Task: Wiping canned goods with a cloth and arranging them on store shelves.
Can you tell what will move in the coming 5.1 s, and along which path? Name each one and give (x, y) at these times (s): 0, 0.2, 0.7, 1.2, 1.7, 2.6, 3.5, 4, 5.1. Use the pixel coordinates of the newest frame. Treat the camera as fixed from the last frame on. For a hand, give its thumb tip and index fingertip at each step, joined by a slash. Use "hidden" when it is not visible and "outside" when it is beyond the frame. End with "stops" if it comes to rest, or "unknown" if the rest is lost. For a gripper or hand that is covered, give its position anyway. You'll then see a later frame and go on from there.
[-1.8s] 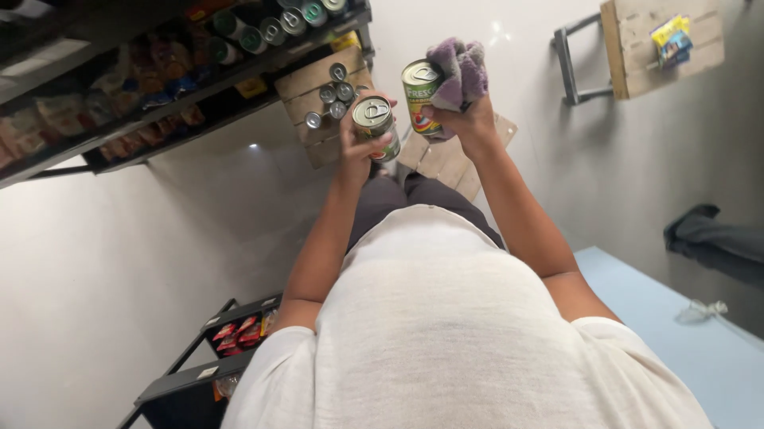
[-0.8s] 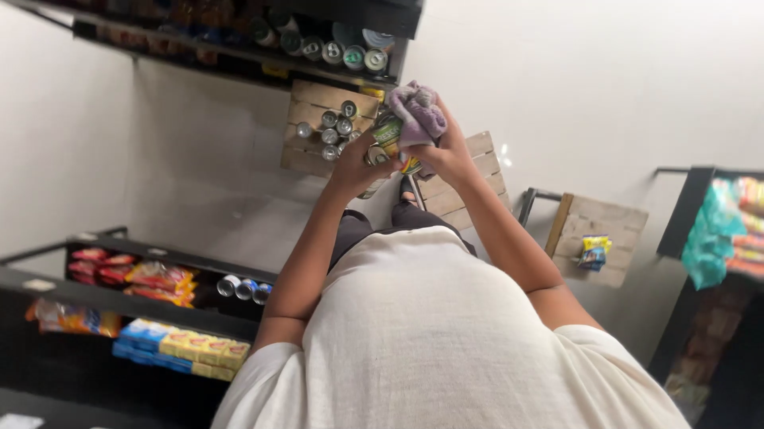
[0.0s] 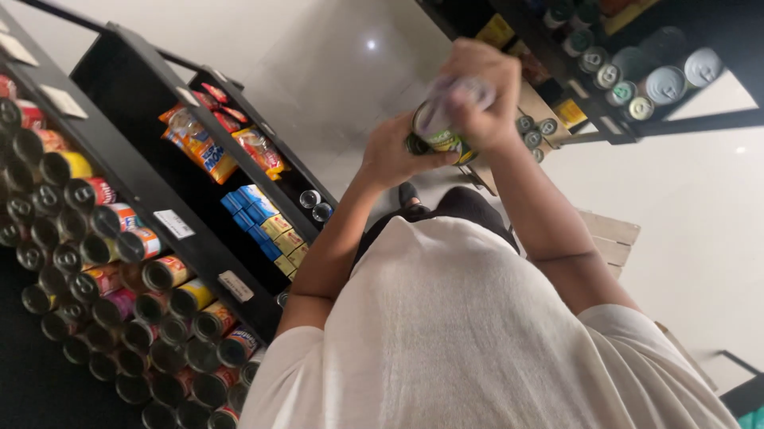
purple cleaning cloth: (456, 100) outside outside outside outside outside outside outside outside
green Fresca can: (439, 131) (389, 40) outside outside outside outside stops
light green labelled can: (417, 144) (379, 98) outside outside outside outside outside outside hidden
left hand: (456, 160)/(439, 129) (390, 64)/(394, 51) outside outside outside outside outside outside outside
right hand: (448, 98)/(437, 86) outside outside outside outside outside outside outside outside

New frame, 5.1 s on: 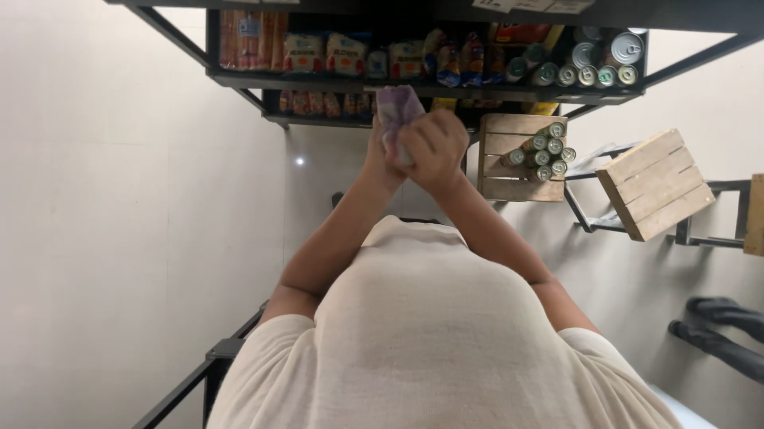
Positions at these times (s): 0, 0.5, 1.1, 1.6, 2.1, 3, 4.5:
purple cleaning cloth: (398, 117) (410, 75) (417, 45) outside outside hidden (413, 32)
light green labelled can: hidden (410, 126) outside outside hidden hidden outside
left hand: (385, 84)/(392, 92) (374, 86)/(388, 70) outside outside outside outside (429, 24)/(418, 5)
right hand: (388, 143)/(397, 132) (413, 53)/(408, 69) (400, 23)/outside outside outside outside (439, 29)/(420, 18)

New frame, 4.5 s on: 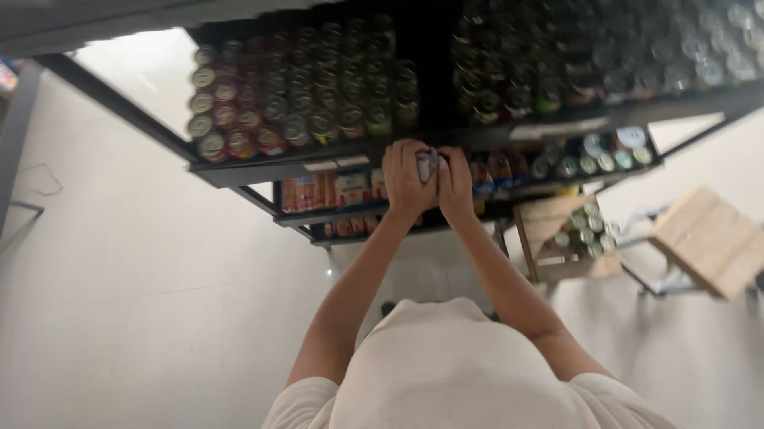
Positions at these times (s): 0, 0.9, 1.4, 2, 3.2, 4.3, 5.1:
purple cleaning cloth: (427, 164) (669, 372) (727, 412) (689, 405) (638, 400) (620, 400) outside
wooden slatted stool: (567, 238) (567, 238) (567, 238) (641, 331) (654, 346) (642, 364) (702, 337)
left hand: (439, 158)/(429, 147) (608, 327)/(616, 313) (647, 352)/(663, 324) (617, 352)/(612, 318) (624, 310)/(643, 292) (613, 332)/(630, 317) (637, 343)/(643, 328)
right hand: (449, 159)/(432, 153) (701, 387)/(702, 370) (762, 411)/(745, 404) (709, 399)/(715, 391) (657, 391)/(655, 387) (638, 402)/(649, 406) outside

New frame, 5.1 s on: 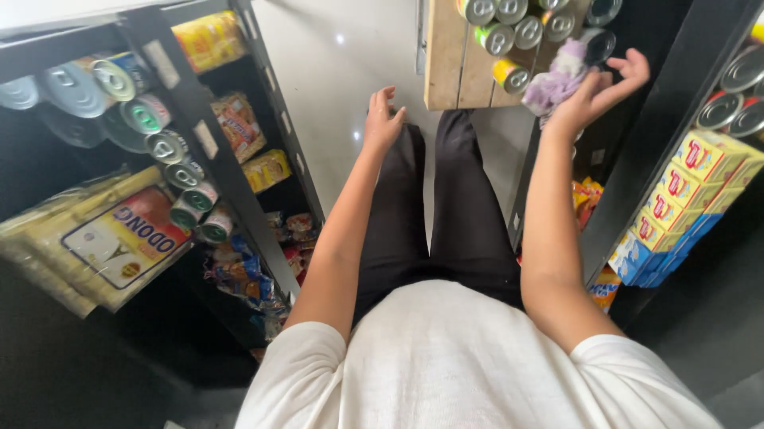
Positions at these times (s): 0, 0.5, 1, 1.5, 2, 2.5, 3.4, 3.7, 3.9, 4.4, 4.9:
purple cleaning cloth: (556, 81) (524, 32) (484, 64) (442, 68) (404, 71) (391, 73) (440, 65) (513, 46) (512, 43) (495, 47) (505, 54)
wooden slatted stool: (501, 50) (501, 50) (501, 50) (501, 50) (501, 50) (501, 50) (501, 50) (501, 50) (501, 50) outside outside
left hand: (402, 112)/(392, 89) (413, 86)/(406, 72) (386, 99)/(361, 80) (354, 49)/(323, 43) (324, 40)/(282, 27) (311, 32)/(266, 14) (369, 54)/(349, 40) (380, 21)/(365, 3) (389, 13)/outside outside/(368, 1) outside
right hand: (592, 76)/(627, 51) (556, 5)/outside (493, 32)/(515, 8) (444, 40)/(467, 19) (406, 41)/(427, 18) (392, 48)/(416, 21) (464, 52)/(456, 50) (540, 32)/(537, 29) (534, 22)/(539, 12) outside/(489, 12) (513, 12)/(512, 7)

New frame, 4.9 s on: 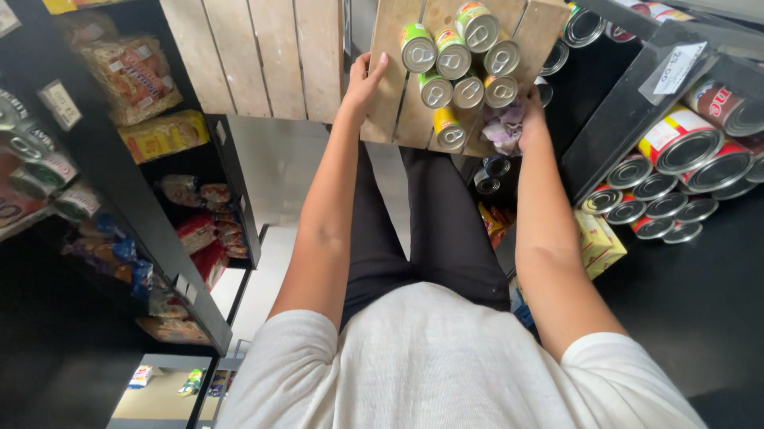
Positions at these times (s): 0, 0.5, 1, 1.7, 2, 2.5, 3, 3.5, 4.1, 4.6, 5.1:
purple cleaning cloth: (504, 129) (537, 144) (579, 149) (483, 117) (434, 103) (424, 96) (420, 95) (497, 52) (459, 4) (380, 35) (282, 177)
yellow 555 can: (448, 130) (448, 130) (448, 130) (448, 130) (448, 130) (448, 130) (448, 130) (448, 130) (448, 130) (353, 55) (353, 149)
wooden slatted stool: (460, 74) (496, 86) (525, 98) (400, 74) (346, 62) (337, 55) (325, 57) (349, 21) stops
left hand: (384, 58)/(374, 56) (415, 59)/(404, 58) (431, 60)/(434, 67) (321, 39)/(330, 43) (278, 31)/(298, 43) (271, 28)/(293, 38) (270, 53)/(245, 42) (301, 69)/(272, 52) (357, 74)/(325, 59) (356, 72)/(327, 49) (269, 174)/(314, 112)
right hand: (517, 90)/(518, 81) (563, 97)/(568, 92) (614, 108)/(602, 112) (498, 76)/(493, 77) (440, 63)/(445, 66) (425, 55)/(433, 61) (417, 52)/(428, 48) (544, 20)/(534, 37) outside outside (267, 183)/(264, 175)

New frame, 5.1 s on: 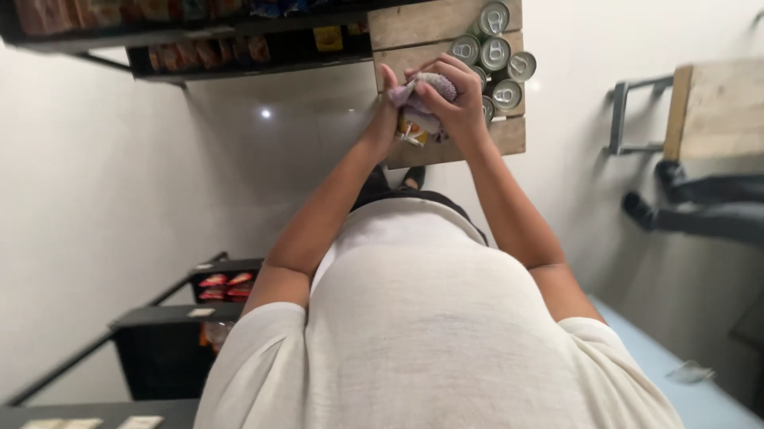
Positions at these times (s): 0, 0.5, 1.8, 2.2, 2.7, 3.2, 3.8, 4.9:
purple cleaning cloth: (424, 99) (332, 89) (48, 62) (127, 34) outside outside outside outside
yellow 555 can: (414, 129) (316, 139) (82, 94) (96, 86) (45, 36) outside outside outside
left hand: (380, 72)/(429, 87) (316, 99)/(356, 111) (156, 91)/(160, 77) (150, 93)/(171, 52) outside/(126, 28) outside outside outside
right hand: (413, 88)/(410, 79) (324, 109)/(320, 78) (19, 47)/(57, 47) outside outside outside outside outside

